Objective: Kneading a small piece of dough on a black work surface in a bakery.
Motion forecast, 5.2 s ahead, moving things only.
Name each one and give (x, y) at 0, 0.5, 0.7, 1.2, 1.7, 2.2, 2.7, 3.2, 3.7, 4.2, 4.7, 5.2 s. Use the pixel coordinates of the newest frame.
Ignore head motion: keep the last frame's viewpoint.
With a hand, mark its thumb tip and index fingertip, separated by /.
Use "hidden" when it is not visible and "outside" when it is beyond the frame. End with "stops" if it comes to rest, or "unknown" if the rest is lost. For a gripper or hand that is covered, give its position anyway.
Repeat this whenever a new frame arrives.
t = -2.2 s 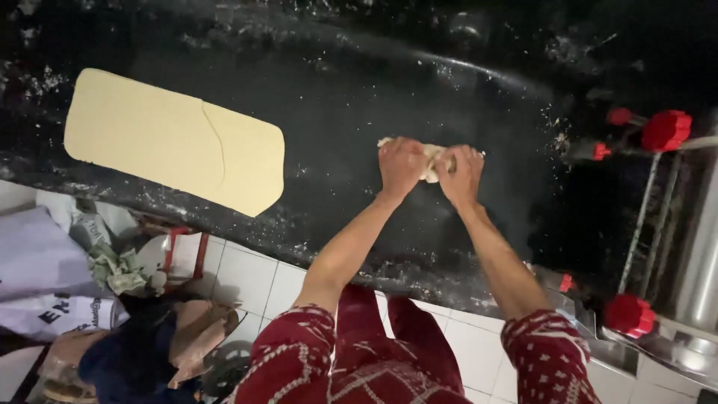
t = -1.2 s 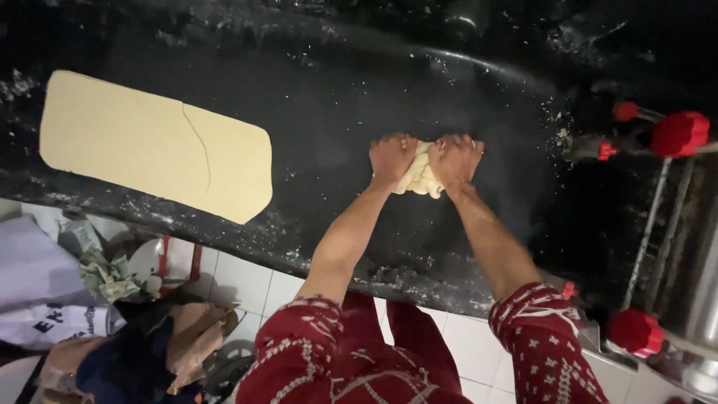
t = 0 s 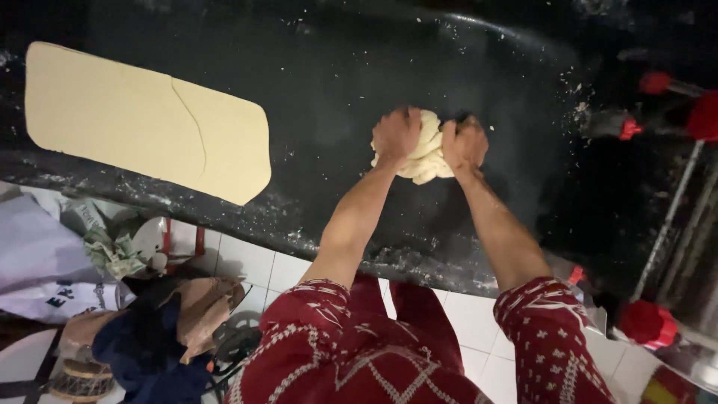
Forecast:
small lump of pale dough: (425, 149) (421, 166) (422, 166) (427, 140) (423, 163) (427, 163) (436, 156) (434, 183) (441, 166) (447, 169) (448, 187) (444, 170)
left hand: (415, 108)/(407, 125) (431, 171)/(418, 143) (428, 179)/(418, 147) (429, 109)/(411, 118) (413, 167)/(414, 155) (418, 144)/(403, 133) (430, 144)/(418, 148) (443, 184)/(436, 164) (445, 120)/(435, 130) (445, 159)/(441, 161) (445, 175)/(443, 167) (437, 144)/(429, 153)
right hand: (451, 122)/(457, 131) (439, 174)/(447, 153) (426, 178)/(436, 150) (446, 102)/(453, 116) (424, 175)/(431, 147) (426, 161)/(437, 142) (452, 147)/(455, 140) (441, 172)/(445, 169) (455, 135)/(449, 139) (478, 139)/(471, 139) (456, 178)/(460, 157) (453, 140)/(459, 152)

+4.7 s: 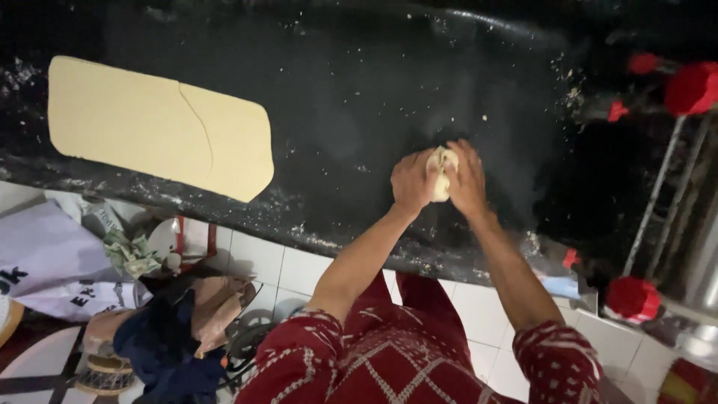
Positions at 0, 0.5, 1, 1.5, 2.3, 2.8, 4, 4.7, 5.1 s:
small lump of pale dough: (440, 173) (438, 158) (433, 148) (418, 171) (430, 142) (420, 163) (412, 153) (417, 135) (430, 118)
left hand: (436, 161)/(435, 154) (430, 133)/(423, 143) (434, 132)/(427, 122) (422, 132)/(414, 142) (422, 135)/(419, 128) (414, 145)/(410, 141) (410, 145)/(406, 127) (415, 89)/(414, 98) (412, 100)/(411, 97)
right hand: (448, 164)/(450, 143) (446, 129)/(453, 141) (451, 133)/(448, 137) (429, 150)/(430, 142) (435, 140)/(430, 134) (426, 153)/(424, 139) (406, 157)/(421, 136) (430, 100)/(435, 113) (471, 81)/(461, 90)

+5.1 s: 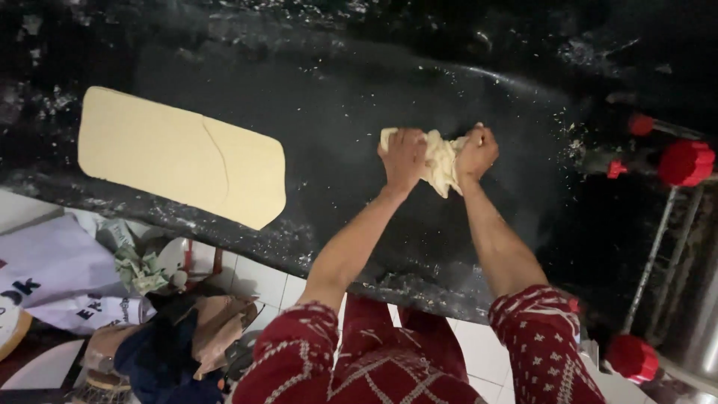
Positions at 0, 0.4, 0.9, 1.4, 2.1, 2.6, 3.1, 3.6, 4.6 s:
small lump of pale dough: (439, 158) (410, 176) (422, 176) (428, 168) (417, 192) (417, 190) (427, 188) (422, 179) (414, 189)
left hand: (422, 141)/(421, 138) (412, 177)/(405, 171) (417, 160)/(418, 147) (409, 149)/(406, 157) (407, 180)/(403, 175) (409, 171)/(390, 159) (409, 159)/(405, 168) (406, 148)/(404, 152) (403, 165)/(400, 178)
right hand: (479, 126)/(469, 133) (433, 191)/(432, 174) (436, 162)/(435, 155) (444, 128)/(444, 140) (431, 186)/(431, 186) (415, 192)/(427, 164) (415, 150)/(422, 154) (450, 154)/(442, 161) (426, 164)/(430, 161)

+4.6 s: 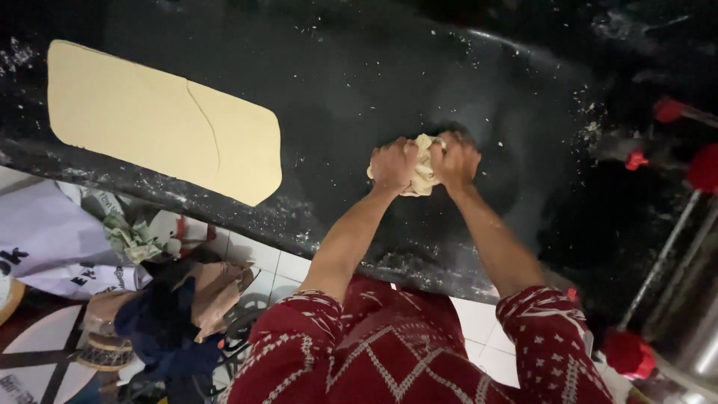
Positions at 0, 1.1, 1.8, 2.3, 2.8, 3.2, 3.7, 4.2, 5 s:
small lump of pale dough: (421, 167) (434, 185) (429, 146) (427, 160) (454, 161) (454, 148) (443, 145) (450, 172) (446, 159)
left hand: (411, 142)/(406, 155) (430, 158)/(419, 173) (439, 101)/(431, 106) (407, 172)/(412, 136) (483, 155)/(473, 162) (458, 128)/(455, 111) (442, 83)/(438, 99) (431, 142)/(437, 147) (435, 128)/(427, 145)
right hand: (435, 140)/(439, 138) (442, 195)/(448, 169) (447, 99)/(459, 109) (467, 133)/(465, 141) (478, 148)/(481, 132) (463, 133)/(468, 119) (461, 112)/(462, 118) (483, 141)/(473, 144) (446, 133)/(455, 129)

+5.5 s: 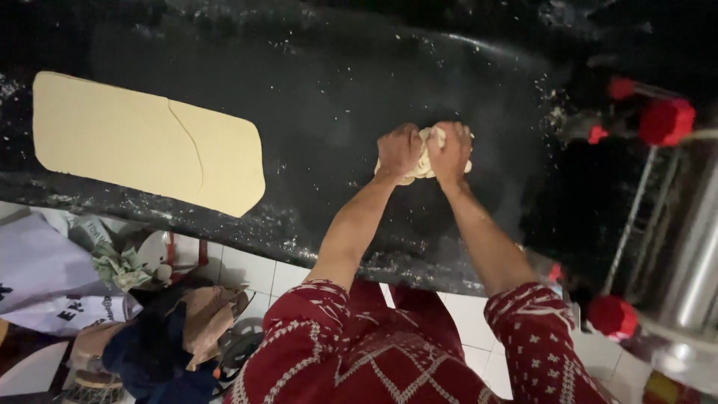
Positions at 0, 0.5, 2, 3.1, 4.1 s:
small lump of pale dough: (425, 156) (421, 185) (412, 179) (408, 162) (410, 174)
left hand: (415, 132)/(415, 137) (409, 166)/(385, 165) (398, 150)/(385, 151) (405, 125)/(398, 136) (395, 128)/(392, 144)
right hand: (432, 130)/(436, 128) (426, 175)/(446, 176) (428, 165)/(436, 159) (434, 132)/(431, 142) (408, 131)/(413, 143)

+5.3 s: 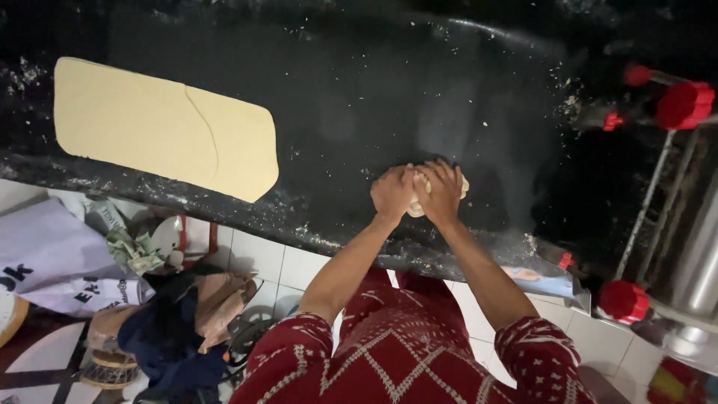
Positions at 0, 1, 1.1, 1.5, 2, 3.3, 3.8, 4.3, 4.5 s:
small lump of pale dough: (423, 191) (418, 151) (420, 152) (424, 147) (416, 143) (406, 156) (409, 137) (419, 156) (429, 147)
left hand: (410, 166)/(409, 175) (412, 123)/(408, 122) (413, 122)/(404, 123) (403, 125)/(403, 137) (408, 99)/(406, 116) (403, 128)/(395, 140) (385, 103)/(385, 118) (388, 133)/(386, 136) (409, 123)/(406, 131)
right hand: (417, 176)/(418, 168) (424, 142)/(425, 140) (423, 142)/(424, 138) (422, 135)/(424, 125) (426, 112)/(428, 117) (418, 140)/(421, 149) (436, 114)/(432, 121) (431, 146)/(446, 132) (429, 128)/(438, 126)

